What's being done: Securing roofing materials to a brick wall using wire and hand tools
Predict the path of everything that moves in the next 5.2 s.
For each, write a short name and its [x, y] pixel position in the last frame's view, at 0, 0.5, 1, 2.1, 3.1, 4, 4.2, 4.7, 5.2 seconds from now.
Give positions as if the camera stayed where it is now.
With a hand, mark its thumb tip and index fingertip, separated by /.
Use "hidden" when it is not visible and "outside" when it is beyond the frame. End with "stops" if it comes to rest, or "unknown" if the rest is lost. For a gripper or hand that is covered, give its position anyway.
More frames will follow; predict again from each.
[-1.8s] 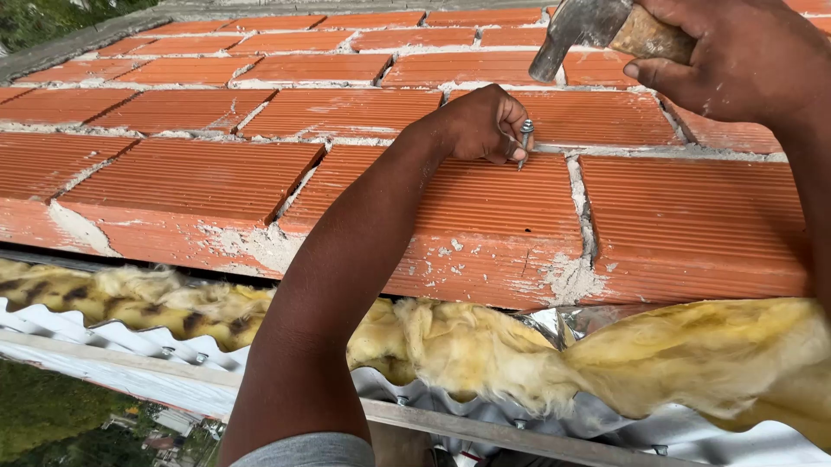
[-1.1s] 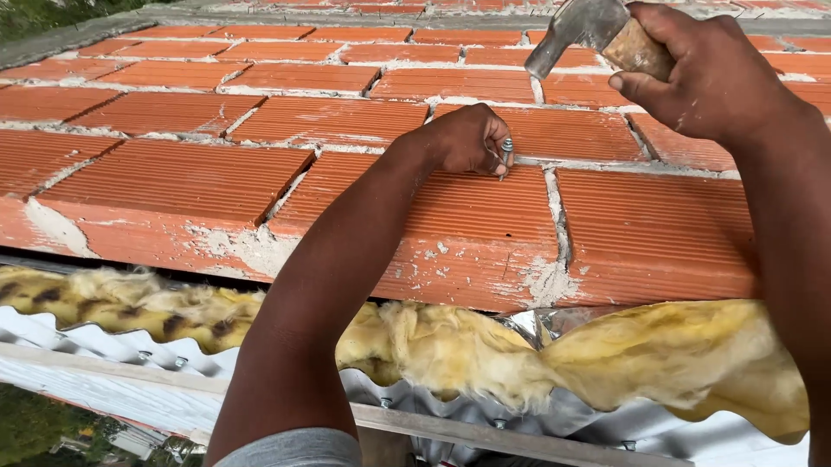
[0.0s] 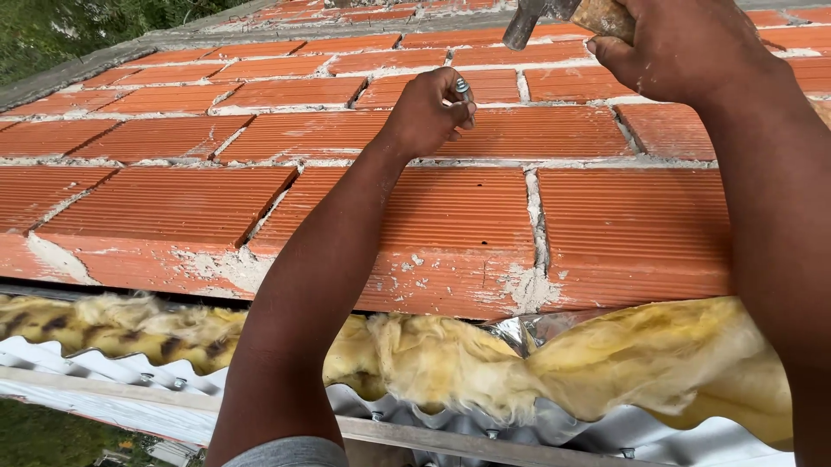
claw hammer with wooden handle: [630, 23] [659, 54] [652, 68] [632, 85] [605, 79] [583, 63] [617, 86] [574, 22] [778, 125]
metal roofing nail: [466, 100] [462, 90] [480, 115] [491, 110] [489, 112] [488, 117] [487, 117] [488, 114] [527, 101]
left hand: [473, 103]/[465, 107] [458, 102]/[453, 101] [482, 121]/[474, 120] [487, 125]/[483, 126] [489, 122]/[484, 122] [486, 133]/[478, 127] [487, 132]/[470, 121] [490, 120]/[473, 119] [527, 104]/[518, 109]
right hand: [600, 51]/[621, 16] [611, 67]/[621, 34] [611, 86]/[606, 41] [606, 105]/[581, 45] [547, 82]/[537, 37] [543, 78]/[547, 37] [543, 91]/[533, 46] [568, 42]/[589, 29] [603, 21]/[620, 32]

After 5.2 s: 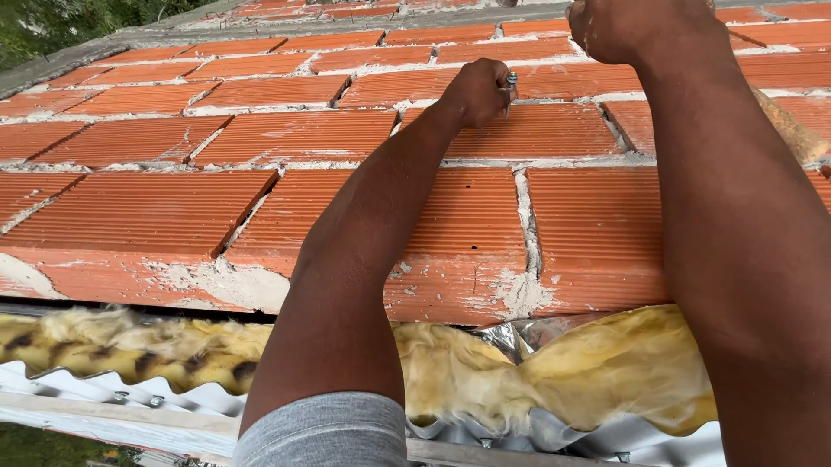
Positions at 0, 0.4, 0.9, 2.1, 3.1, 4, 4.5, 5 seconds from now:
claw hammer with wooden handle: [766, 114] [789, 103] [668, 58] [678, 55] [676, 74] [685, 72] [679, 54] [672, 35]
metal roofing nail: [510, 91] [509, 100] [510, 103] [517, 97] [516, 105] [519, 121] [507, 45] [385, 222]
left hand: [511, 94]/[502, 99] [513, 102]/[503, 107] [513, 105]/[502, 107] [514, 108]/[503, 112] [516, 111]/[510, 117] [515, 130]/[512, 127] [511, 34]/[501, 54] [383, 226]/[390, 218]
right hand: [588, 6]/[605, 17] [585, 30]/[604, 33] [592, 63]/[599, 46] [594, 59]/[596, 44] [592, 89]/[598, 72] [590, 80]/[593, 62] unknown

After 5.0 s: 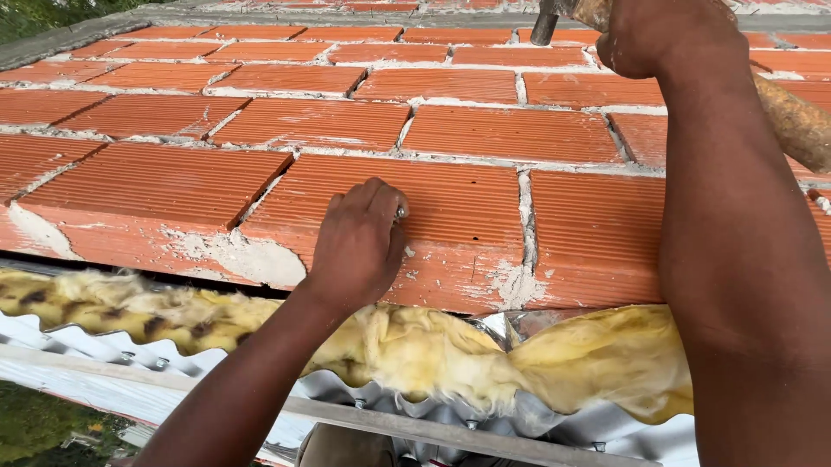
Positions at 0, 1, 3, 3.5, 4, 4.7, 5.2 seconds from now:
claw hammer with wooden handle: [682, 58] outside hidden outside stops
metal roofing nail: [400, 213] [337, 326] hidden hidden hidden hidden hidden
coil of dark wire: hidden hidden [267, 450] outside outside outside outside
left hand: [398, 216]/[405, 209] [342, 344]/[351, 319] [296, 418]/[268, 433] outside/[244, 460] outside outside outside
right hand: [606, 44]/[632, 35] outside unknown

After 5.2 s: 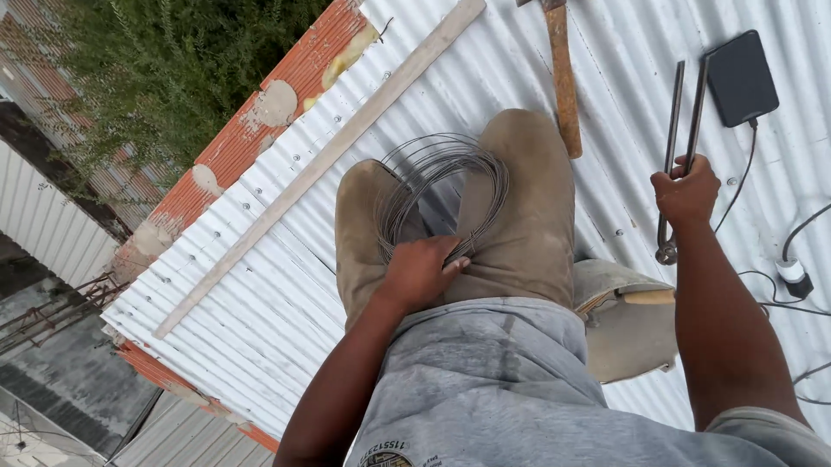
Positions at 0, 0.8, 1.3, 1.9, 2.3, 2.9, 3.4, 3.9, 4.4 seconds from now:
coil of dark wire: [444, 201] [401, 248] [388, 270] [409, 234] [412, 234] [383, 270] [387, 259] [388, 250] [381, 229]
long-handled steel pincers: [679, 166] [603, 143] stops
left hand: [465, 263]/[457, 249] [413, 291]/[420, 266] [411, 344]/[407, 307] [407, 313]/[362, 252] [391, 315]/[332, 243] [270, 275]/[272, 266] [287, 257]/[278, 233] [238, 267]/[234, 250] [274, 255]/[232, 238]
right hand: [666, 184]/[677, 173] [457, 268]/[451, 260] [455, 255]/[443, 263] [483, 206]/[466, 218] [493, 219]/[489, 230] [476, 209]/[471, 249] [464, 213]/[442, 258] [446, 200]/[420, 225] [401, 251]/[381, 230]

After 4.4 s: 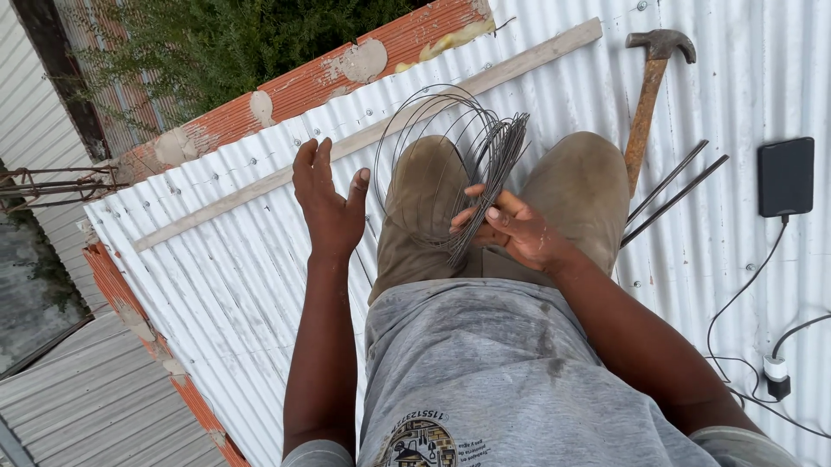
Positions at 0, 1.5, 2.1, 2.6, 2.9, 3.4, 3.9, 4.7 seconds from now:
coil of dark wire: [483, 179] [459, 192] [435, 184] [446, 186] [465, 193] [462, 212] [457, 247] [486, 214]
left hand: [371, 170]/[337, 140] [404, 180]/[413, 168] [375, 195]/[356, 158] [372, 202]/[365, 152] [384, 196]/[396, 158] [425, 249]/[425, 251] [457, 265]/[453, 272] [483, 239]/[472, 215]
right hand: [490, 208]/[469, 187] [523, 160]/[527, 145] [482, 173]/[482, 144] [504, 171]/[495, 151] [558, 163]/[523, 180] [549, 251]/[524, 191] [510, 270]/[503, 278] [526, 225]/[505, 222]

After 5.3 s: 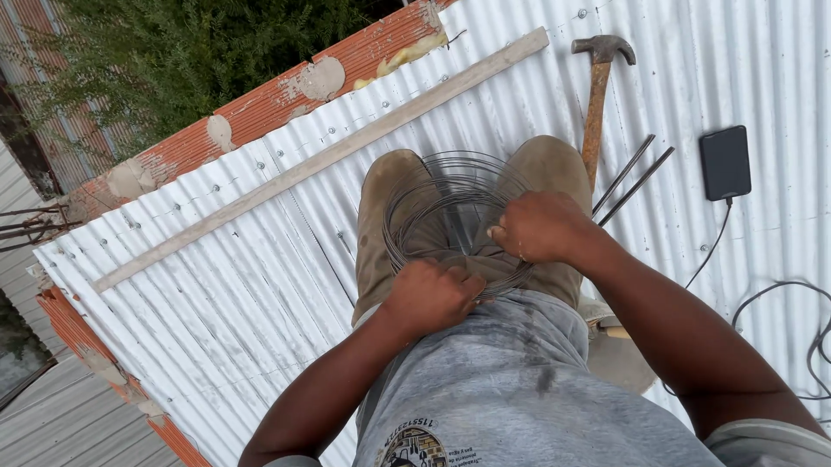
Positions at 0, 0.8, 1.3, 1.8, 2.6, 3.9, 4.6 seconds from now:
coil of dark wire: [461, 227] [457, 233] [452, 206] [448, 211] [460, 137] [464, 129] [464, 129]
left hand: [478, 296]/[475, 284] [450, 272]/[449, 262] [435, 246]/[386, 203] [403, 209]/[396, 205] [434, 105]/[435, 114] [451, 137]/[460, 138] [426, 183]/[442, 193]
right hand: [493, 231]/[520, 244] [495, 279]/[492, 285] [461, 263]/[458, 267] [611, 208]/[602, 214] [480, 184]/[481, 195] [468, 129]/[461, 129] [508, 108]/[501, 113]

